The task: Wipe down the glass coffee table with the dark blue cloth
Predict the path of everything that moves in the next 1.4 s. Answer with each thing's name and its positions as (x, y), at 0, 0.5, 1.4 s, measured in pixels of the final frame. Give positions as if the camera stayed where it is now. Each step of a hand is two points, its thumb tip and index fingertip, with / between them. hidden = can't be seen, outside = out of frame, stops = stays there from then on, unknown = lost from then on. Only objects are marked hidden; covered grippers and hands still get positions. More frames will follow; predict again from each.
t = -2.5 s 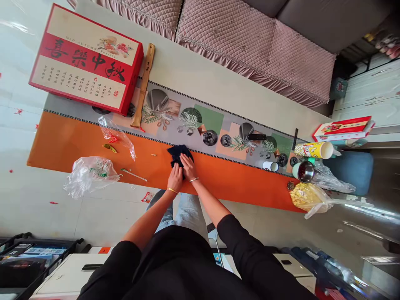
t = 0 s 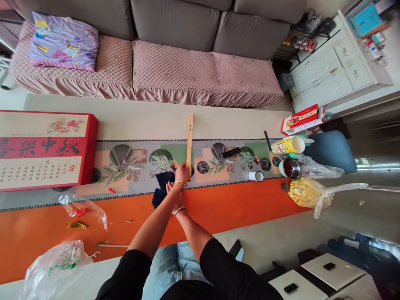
wooden back scratcher: (190, 146) (229, 147) (229, 149)
left hand: (187, 166)/(187, 165) (222, 172)/(221, 170) (216, 170)/(216, 167)

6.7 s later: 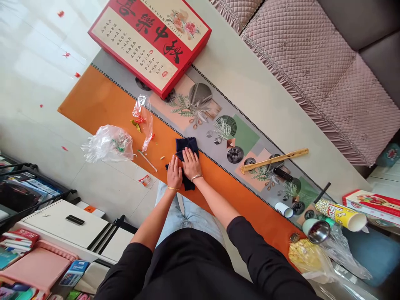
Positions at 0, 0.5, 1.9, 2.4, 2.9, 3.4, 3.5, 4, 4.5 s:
dark blue cloth: (186, 158) (209, 175) (195, 166) (205, 176) (201, 173) (204, 177) (203, 176) (198, 171) (195, 167)
left hand: (179, 167)/(177, 156) (186, 177)/(191, 169) stops
right hand: (185, 162)/(184, 152) (206, 175)/(204, 164) (187, 157)/(181, 148) (204, 172)/(197, 165) (194, 165)/(185, 158) (202, 171)/(194, 164) (199, 168)/(191, 160) (196, 165)/(189, 157) (188, 156)/(180, 148)

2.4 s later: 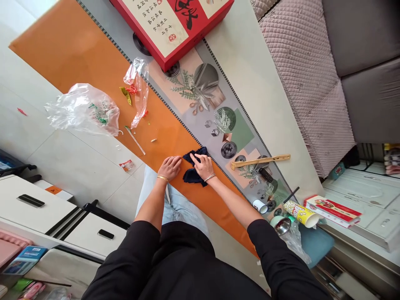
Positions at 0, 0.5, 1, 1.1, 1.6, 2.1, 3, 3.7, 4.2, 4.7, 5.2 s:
dark blue cloth: (196, 166) (193, 162) (196, 167) (195, 166) (190, 159) (188, 155) (195, 167) (197, 156) (169, 127) (196, 158) (185, 140)
right hand: (196, 162)/(190, 154) (187, 153)/(179, 144) (194, 161)/(187, 152) (192, 157)/(185, 148) (190, 154)/(183, 144) (182, 142)/(175, 132) (193, 157)/(186, 149) (199, 159)/(195, 149) (158, 123)/(151, 110) (193, 154)/(186, 145) (183, 142)/(175, 132)

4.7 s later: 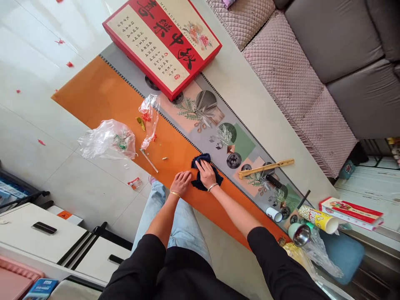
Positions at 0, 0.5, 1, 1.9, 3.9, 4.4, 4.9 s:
dark blue cloth: (205, 172) (194, 157) (188, 146) (216, 180) (171, 162) (143, 132) (181, 166)
left hand: (189, 180)/(192, 174) (189, 180)/(192, 174) (188, 181)/(192, 174) (188, 181)/(193, 174) (176, 173)/(183, 157) (153, 143)/(147, 122) (190, 182)/(194, 166)
right hand: (201, 169)/(195, 161) (191, 158)/(184, 150) (185, 144)/(178, 135) (217, 184)/(214, 174) unknown

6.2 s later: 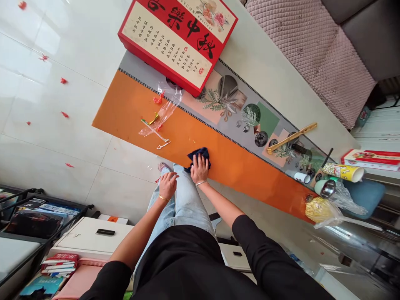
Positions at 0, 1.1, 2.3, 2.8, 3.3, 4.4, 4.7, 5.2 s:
dark blue cloth: (198, 160) (213, 171) (215, 175) (209, 174) (196, 170) (198, 172) (206, 171) (209, 174)
left hand: (174, 178)/(179, 177) (162, 159)/(171, 152) (161, 160)/(169, 151) (160, 161)/(169, 152) (161, 163)/(169, 152) stops
right hand: (192, 165)/(193, 155) (211, 179)/(205, 174) (210, 181)/(201, 177) (212, 182)/(205, 179) (201, 178)/(195, 175) (205, 179)/(200, 177) (207, 180)/(202, 178) (213, 180)/(209, 178)

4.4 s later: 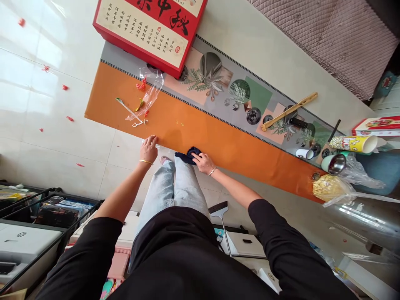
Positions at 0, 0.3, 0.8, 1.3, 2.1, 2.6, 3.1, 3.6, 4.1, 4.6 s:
dark blue cloth: (190, 156) (197, 154) (201, 157) (226, 141) (208, 136) (233, 80) (214, 51) (198, 93) (204, 101) (222, 53)
left hand: (153, 148)/(159, 138) (154, 147)/(159, 138) (153, 147)/(159, 137) (155, 146)/(158, 137) (154, 144)/(158, 137) (156, 138)/(155, 137) stops
right hand: (197, 162)/(192, 161) (199, 162)/(195, 162) (205, 162)/(201, 161) (225, 132)/(232, 124) (205, 130)/(206, 120) (233, 68)/(238, 57) (204, 36)/(206, 24) (184, 90)/(179, 79) (195, 96)/(191, 84) (217, 42)/(218, 28)

